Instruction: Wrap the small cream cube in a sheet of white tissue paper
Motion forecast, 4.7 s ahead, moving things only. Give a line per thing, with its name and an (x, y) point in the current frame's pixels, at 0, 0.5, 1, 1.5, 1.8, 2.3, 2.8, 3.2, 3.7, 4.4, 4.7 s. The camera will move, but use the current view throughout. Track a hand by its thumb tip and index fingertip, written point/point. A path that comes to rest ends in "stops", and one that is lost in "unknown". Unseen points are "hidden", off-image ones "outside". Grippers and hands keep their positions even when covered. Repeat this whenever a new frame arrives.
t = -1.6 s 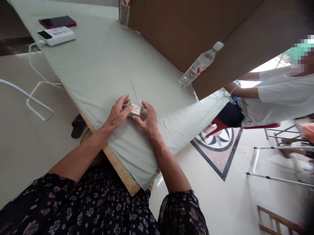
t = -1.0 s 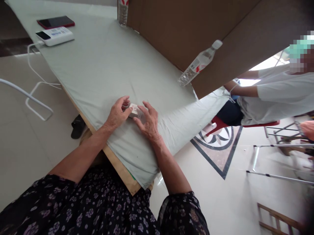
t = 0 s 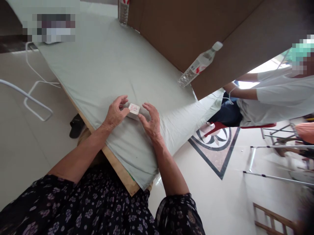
small cream cube with red print: (134, 110) (133, 110) (133, 111) (136, 111) (136, 117) stops
sheet of white tissue paper: (134, 110) (133, 110) (135, 110) (139, 107) (143, 104) (140, 104) (141, 106) (142, 106) (140, 106) (139, 110) (136, 112)
left hand: (127, 110)/(128, 97) (128, 109)/(129, 99) (137, 116)/(133, 98) (138, 118)/(138, 97) (139, 115)/(137, 104) (135, 114)/(136, 102) (136, 112)/(133, 109) (126, 106)/(126, 107) (120, 104)/(122, 98) (127, 116)/(117, 124) (125, 123)/(120, 124)
right hand: (137, 114)/(139, 106) (135, 110)/(134, 112) (141, 101)/(138, 102) (145, 81)/(143, 83) (151, 74)/(149, 77) (139, 105)/(144, 107) (147, 105)/(149, 110) (152, 107)/(152, 110) (154, 107)/(155, 104) (136, 136)/(134, 133) (144, 122)/(142, 118)

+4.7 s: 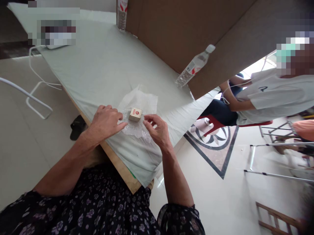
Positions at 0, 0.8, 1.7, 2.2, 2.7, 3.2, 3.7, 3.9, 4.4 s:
small cream cube with red print: (135, 115) (167, 115) (169, 113) (150, 106) (137, 113) stops
left hand: (125, 122)/(120, 123) (132, 124)/(131, 113) (127, 121)/(127, 108) (128, 125)/(128, 108) (128, 125)/(129, 108) (128, 125)/(129, 108) (127, 122)/(128, 108) (126, 127)/(127, 112) (134, 116)/(133, 116)
right hand: (143, 121)/(141, 117) (159, 116)/(162, 107) (166, 115)/(176, 107) (147, 113)/(154, 102) (137, 119)/(138, 108) (136, 119)/(138, 107) (135, 137)/(132, 134) (137, 132)/(134, 133) (143, 115)/(143, 118)

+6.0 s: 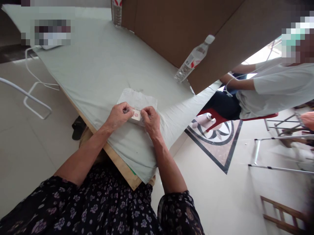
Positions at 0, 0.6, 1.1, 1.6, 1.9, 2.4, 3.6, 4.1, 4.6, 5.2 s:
sheet of white tissue paper: (137, 107) (138, 106) (137, 106) (137, 105) (140, 106) (143, 106) (144, 109) (143, 108) (140, 107) (139, 106)
left hand: (134, 112)/(130, 113) (125, 112)/(126, 106) (118, 110)/(115, 103) (123, 111)/(116, 111) (124, 110)/(120, 111) (130, 110)/(129, 111) (135, 116)/(138, 116) (137, 118)/(138, 117) (137, 118)/(139, 116) (137, 116)/(133, 116)
right hand: (143, 109)/(142, 112) (133, 120)/(131, 115) (132, 119)/(129, 114) (132, 118)/(129, 114) (132, 118)/(129, 115) (133, 119)/(130, 114) (147, 116)/(157, 110) (146, 115)/(154, 104) (139, 115)/(143, 105) (139, 123)/(137, 106)

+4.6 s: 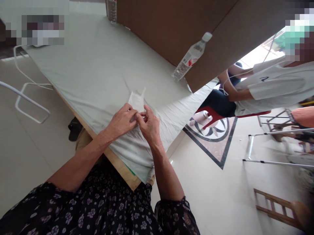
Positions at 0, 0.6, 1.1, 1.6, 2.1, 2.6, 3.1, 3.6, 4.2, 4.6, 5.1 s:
sheet of white tissue paper: (137, 106) (137, 106) (138, 108) (137, 106) (138, 105) (135, 114) (135, 121) (134, 116) (136, 115) stops
left hand: (135, 118)/(137, 115) (135, 116)/(131, 116) (136, 117)/(133, 115) (137, 118)/(139, 112) (137, 118)/(138, 112) (137, 117)/(132, 102) (134, 119)/(133, 114) (135, 123)/(135, 113) (136, 124)/(138, 111) (137, 122)/(139, 113) (134, 120)/(137, 108)
right hand: (137, 114)/(141, 105) (137, 123)/(134, 105) (138, 106)/(143, 103) (139, 102)/(143, 106) (138, 102)/(138, 105) (137, 113)/(134, 114) (137, 124)/(133, 114) (139, 112)/(139, 119) (135, 116)/(132, 115) (136, 123)/(143, 102) (135, 119)/(142, 104)

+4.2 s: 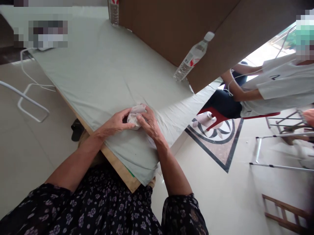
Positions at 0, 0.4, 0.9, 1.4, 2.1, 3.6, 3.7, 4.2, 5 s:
small cream cube with red print: (134, 120) (134, 120) (135, 123) (135, 123) (134, 122) (133, 115) (133, 115) (132, 115) (130, 115)
left hand: (136, 125)/(139, 112) (137, 123)/(139, 114) (134, 121)/(137, 109) (134, 120)/(135, 108) (133, 118)/(133, 107) (125, 114)/(124, 102) (125, 115)/(124, 102) (127, 120)/(128, 101) (125, 117)/(124, 103)
right hand: (135, 117)/(133, 116) (136, 124)/(143, 103) (135, 120)/(143, 105) (140, 109)/(141, 102) (137, 107)/(136, 109) (129, 122)/(137, 104) (130, 122)/(139, 103) (130, 121)/(134, 106) (135, 116)/(132, 116)

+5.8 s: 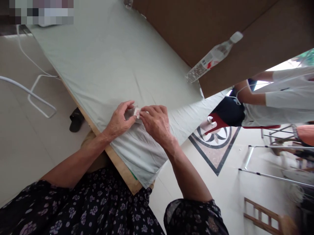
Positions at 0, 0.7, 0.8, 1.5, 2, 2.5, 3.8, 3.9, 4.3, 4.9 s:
small cream cube with red print: (137, 114) (140, 115) (141, 116) (141, 114) (142, 113) (141, 113) (177, 117) (178, 118) (178, 118) (179, 115)
sheet of white tissue paper: (137, 114) (142, 110) (143, 110) (143, 101) (149, 103) (142, 104) (143, 113) (143, 113) (143, 111) (141, 109)
left hand: (135, 116)/(136, 103) (135, 120)/(138, 101) (134, 122)/(140, 103) (139, 120)/(140, 104) (139, 114)/(139, 108) (128, 107)/(127, 107) (133, 122)/(134, 122) (132, 121)/(135, 119) (134, 127)/(138, 111) (135, 128)/(136, 106)
right hand: (141, 115)/(139, 117) (151, 86)/(148, 87) (152, 79)/(149, 80) (145, 97)/(150, 101) (159, 109)/(159, 113) (152, 106)/(151, 101) (172, 119)/(181, 110) (174, 119)/(183, 110) (143, 125)/(145, 116) (170, 118)/(177, 111)

